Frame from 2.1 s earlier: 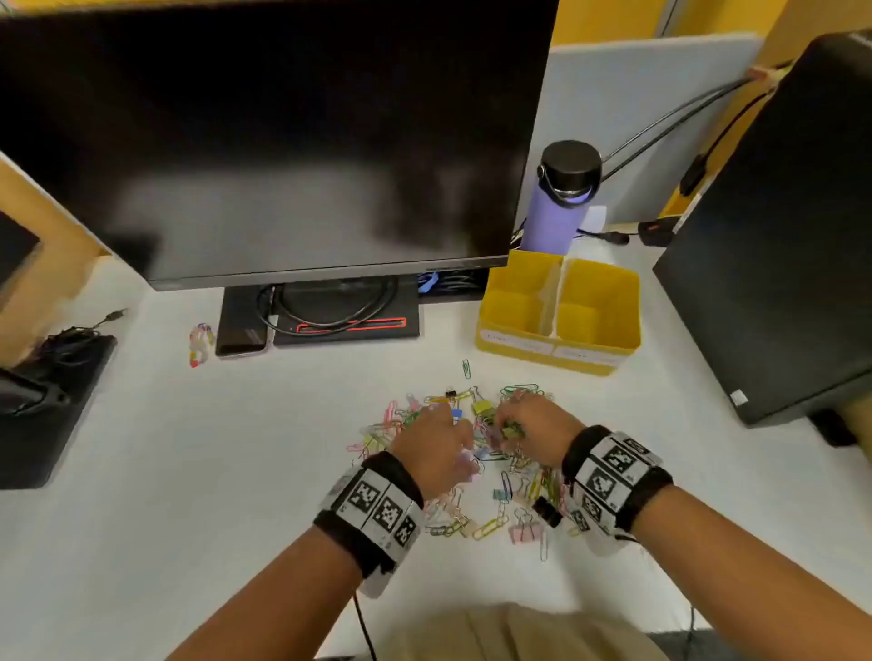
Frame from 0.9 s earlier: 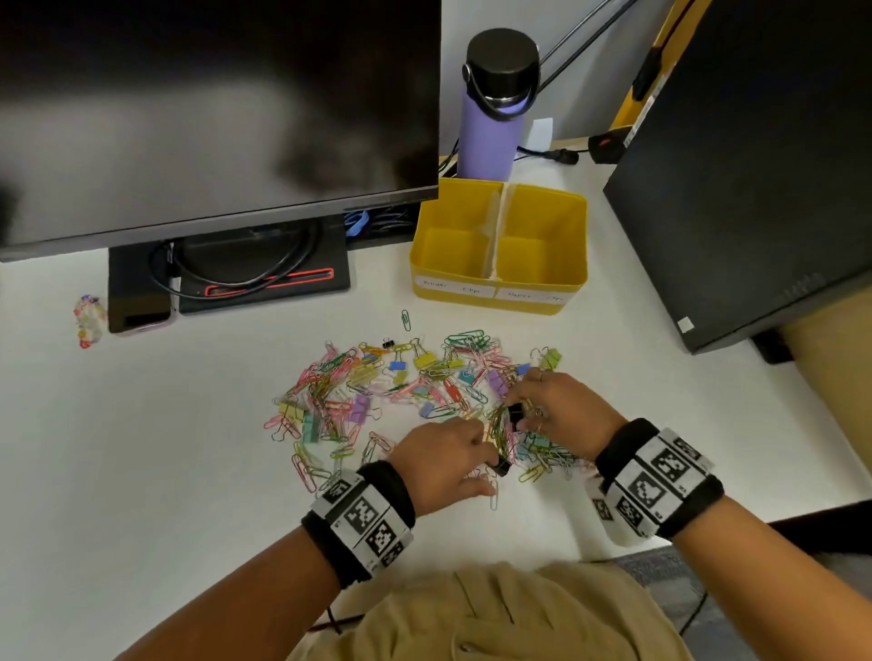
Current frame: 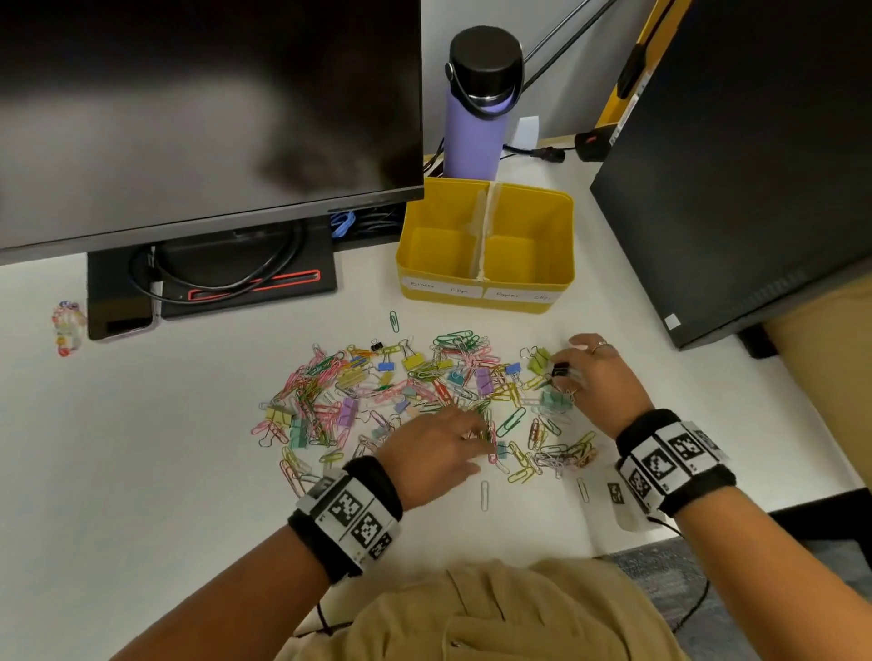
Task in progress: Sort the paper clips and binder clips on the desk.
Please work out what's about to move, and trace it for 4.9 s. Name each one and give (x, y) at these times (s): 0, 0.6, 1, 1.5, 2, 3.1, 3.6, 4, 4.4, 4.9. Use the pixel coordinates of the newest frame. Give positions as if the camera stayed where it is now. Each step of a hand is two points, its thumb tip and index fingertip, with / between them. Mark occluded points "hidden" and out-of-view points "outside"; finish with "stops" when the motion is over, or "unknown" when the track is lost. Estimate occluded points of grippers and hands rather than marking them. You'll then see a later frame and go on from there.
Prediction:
bunch of colored paper clips: (534, 450) (537, 452) (508, 473) (496, 479) (506, 470) (508, 443) (542, 418) (554, 328) (535, 293) (516, 257)
left hand: (469, 477)/(478, 461) (504, 451)/(509, 436) (489, 432)/(479, 429) (469, 438)/(471, 405) (511, 504)/(506, 421) (468, 452)/(459, 436) (451, 364)/(459, 357) (490, 257)/(486, 251) (509, 235)/(502, 225) (506, 370)/(507, 347)
right hand: (561, 379)/(555, 364) (560, 460)/(560, 438) (523, 455)/(506, 441) (529, 438)/(485, 416) (553, 476)/(548, 451) (515, 451)/(516, 433) (537, 428)/(538, 444) (545, 347)/(550, 347) (515, 257)/(527, 237) (525, 357)/(525, 340)

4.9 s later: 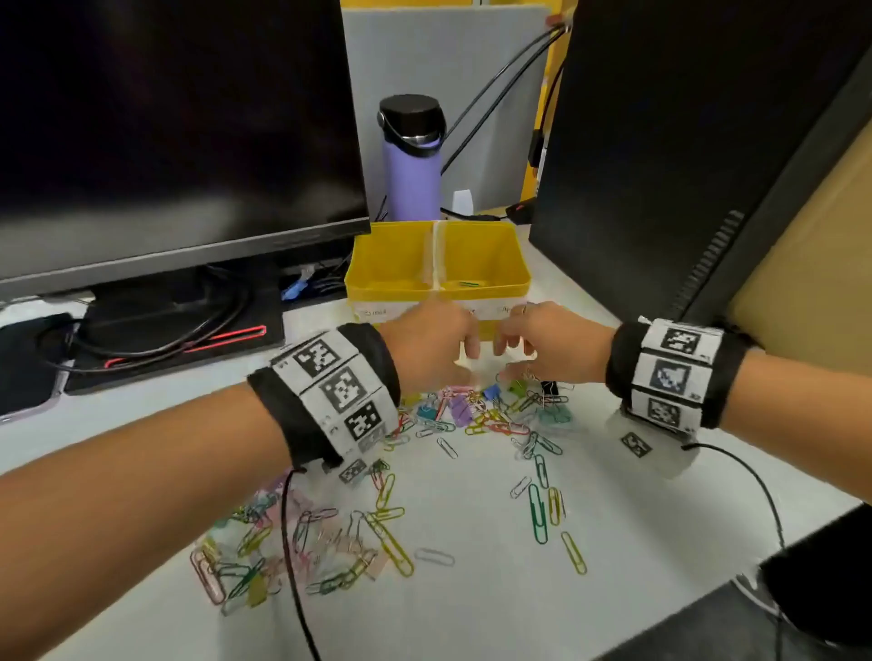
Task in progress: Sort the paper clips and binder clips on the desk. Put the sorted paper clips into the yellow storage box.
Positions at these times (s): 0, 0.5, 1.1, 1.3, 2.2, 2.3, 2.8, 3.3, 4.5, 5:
lime green binder clip: hidden hidden (526, 357) (530, 358) (549, 359) stops
small blue binder clip: (492, 393) (492, 393) (531, 371) (543, 364) (530, 365) stops
bunch of colored paper clips: hidden (517, 401) (517, 401) (517, 401) (517, 401) (517, 412) (520, 432) (496, 442) (468, 288) (468, 288)
left hand: (480, 372)/(477, 350) (428, 393)/(430, 401) (330, 400)/(361, 380) (425, 385)/(458, 355) (483, 403)/(488, 379) (509, 433)/(483, 390) (582, 509)/(479, 426) (440, 444)/(453, 418) (389, 286)/(406, 276) (350, 437)/(347, 418)
right hand: (500, 368)/(497, 352) (536, 357)/(521, 354) (529, 338)/(513, 341) (546, 368)/(532, 362) (568, 412)/(540, 386) (563, 454)/(544, 402) (538, 457)/(485, 408) (542, 422)/(521, 423) (473, 354)/(434, 352) (489, 395)/(434, 383)

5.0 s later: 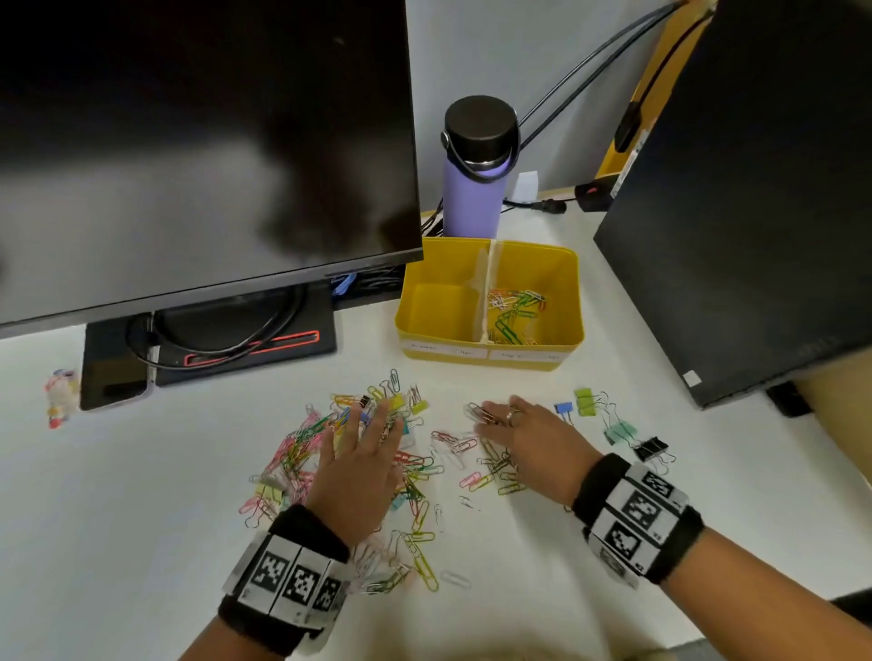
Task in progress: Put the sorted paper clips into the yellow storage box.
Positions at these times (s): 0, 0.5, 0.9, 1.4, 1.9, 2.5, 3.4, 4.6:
bunch of colored paper clips: (490, 463) (496, 483) (488, 508) (478, 504) (495, 525) (517, 520) (556, 418) (529, 317)
left hand: (392, 470)/(389, 437) (375, 489)/(411, 453) (449, 581)/(429, 513) (417, 534)/(383, 505) (436, 558)/(436, 557) (494, 510)/(480, 433) (504, 410)/(502, 386) (562, 563)/(481, 466)
right hand: (520, 442)/(470, 416) (514, 475)/(477, 437) (501, 551)/(487, 471) (498, 537)/(492, 471) (497, 504)/(465, 482) (551, 545)/(525, 446) (569, 422)/(561, 424) (522, 477)/(482, 436)

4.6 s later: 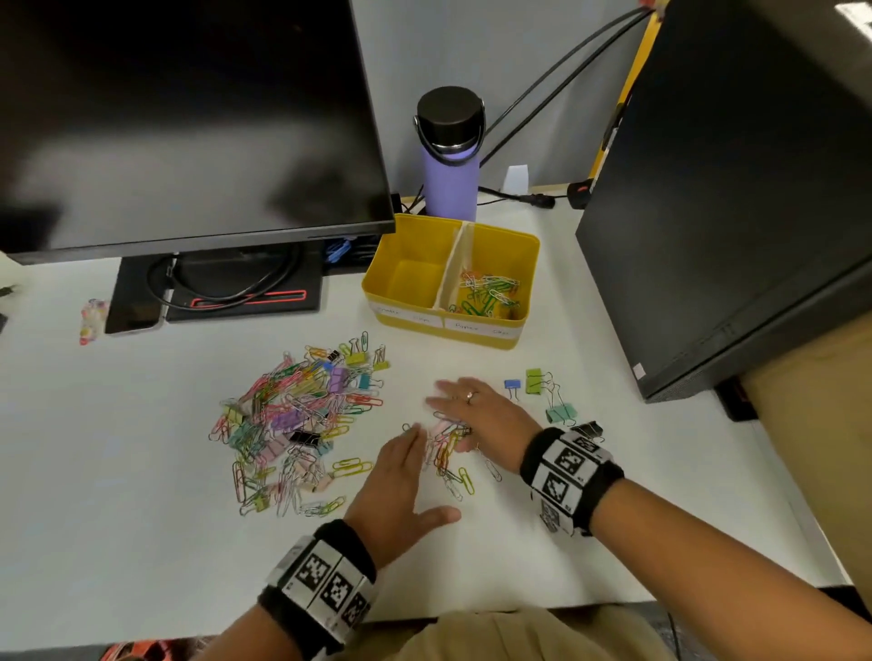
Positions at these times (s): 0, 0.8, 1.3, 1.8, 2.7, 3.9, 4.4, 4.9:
bunch of colored paper clips: (448, 450) (459, 462) (482, 364) (490, 299) (485, 293) stops
bunch of colored paper clips: hidden hidden (447, 479) (447, 479) (429, 488) (409, 490) (430, 488) (451, 486)
left hand: (468, 508)/(421, 422) (422, 465)/(432, 432) (420, 401)/(423, 406) (492, 268)/(478, 252) (389, 534)/(403, 454) (395, 502)/(382, 452) (394, 509)/(399, 450) (457, 520)/(420, 483)
right hand: (460, 439)/(430, 398) (500, 436)/(477, 430) (474, 358)/(467, 369) (520, 303)/(510, 286) (449, 505)/(444, 442) (426, 477)/(392, 447) (463, 505)/(445, 440) (485, 461)/(462, 462)

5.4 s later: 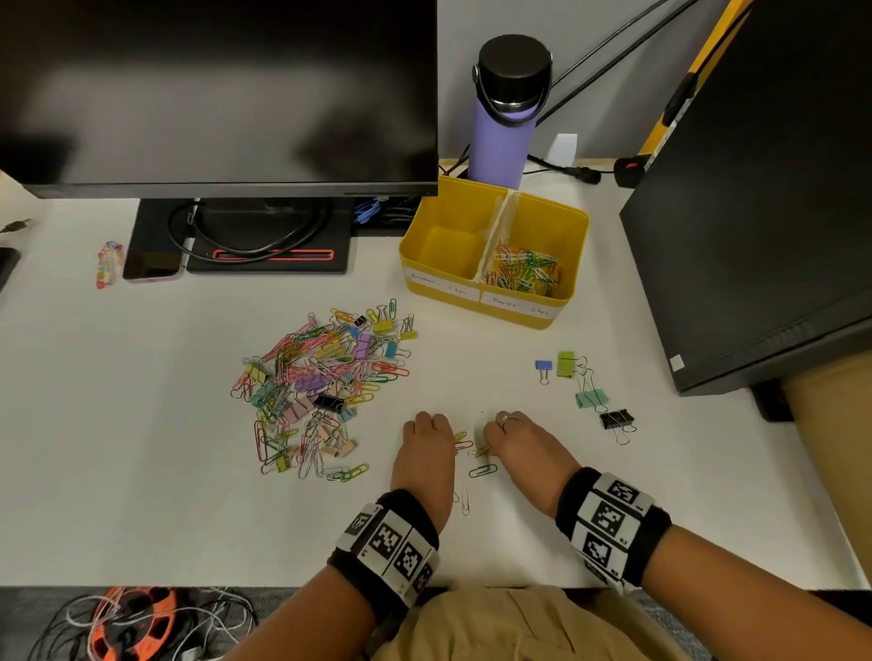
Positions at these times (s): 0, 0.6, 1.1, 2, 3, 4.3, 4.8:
bunch of colored paper clips: (477, 450) (545, 248) (525, 270) stops
small bunch of paper clips: hidden (450, 467) (450, 467) (445, 482) (454, 489) (455, 496) (456, 499)
left hand: (435, 455)/(442, 425) (434, 407)/(447, 393) (399, 408)/(420, 419) (453, 487)/(424, 423) (402, 540)/(422, 507) (448, 509)/(445, 474) (452, 488)/(439, 475)
right hand: (535, 502)/(505, 475) (540, 240)/(537, 241) (541, 419)/(519, 421) (484, 460)/(447, 440) (500, 469)/(476, 463) (487, 495)/(455, 485) (518, 542)/(491, 523)

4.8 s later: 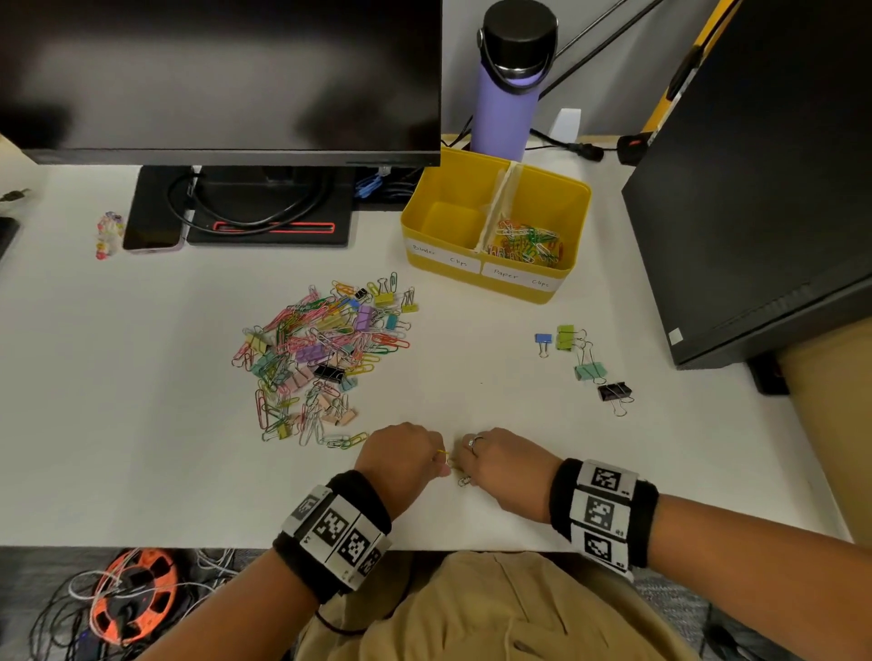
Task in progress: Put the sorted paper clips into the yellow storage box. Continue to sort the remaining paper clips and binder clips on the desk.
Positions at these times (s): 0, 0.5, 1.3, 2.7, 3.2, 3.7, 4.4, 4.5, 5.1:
black binder clip: (328, 373) (328, 373) (328, 373) (328, 373) (346, 360) (392, 360) (456, 359) stops
small bunch of paper clips: (455, 467) (467, 461) (533, 205) (512, 237) stops
left hand: (451, 455)/(438, 444) (474, 460)/(460, 452) (530, 198)/(525, 224) (297, 372)/(305, 376) (222, 356)/(240, 346) (308, 364)/(310, 359) (291, 443)/(302, 427) (277, 467)/(285, 453) (237, 392)/(236, 389)
right hand: (515, 509)/(489, 490) (518, 448)/(520, 457) (541, 208)/(535, 219) (424, 405)/(411, 388) (359, 363)/(347, 361) (407, 374)/(398, 364) (324, 417)/(307, 394) (331, 419)/(314, 399) (371, 410)/(355, 398)

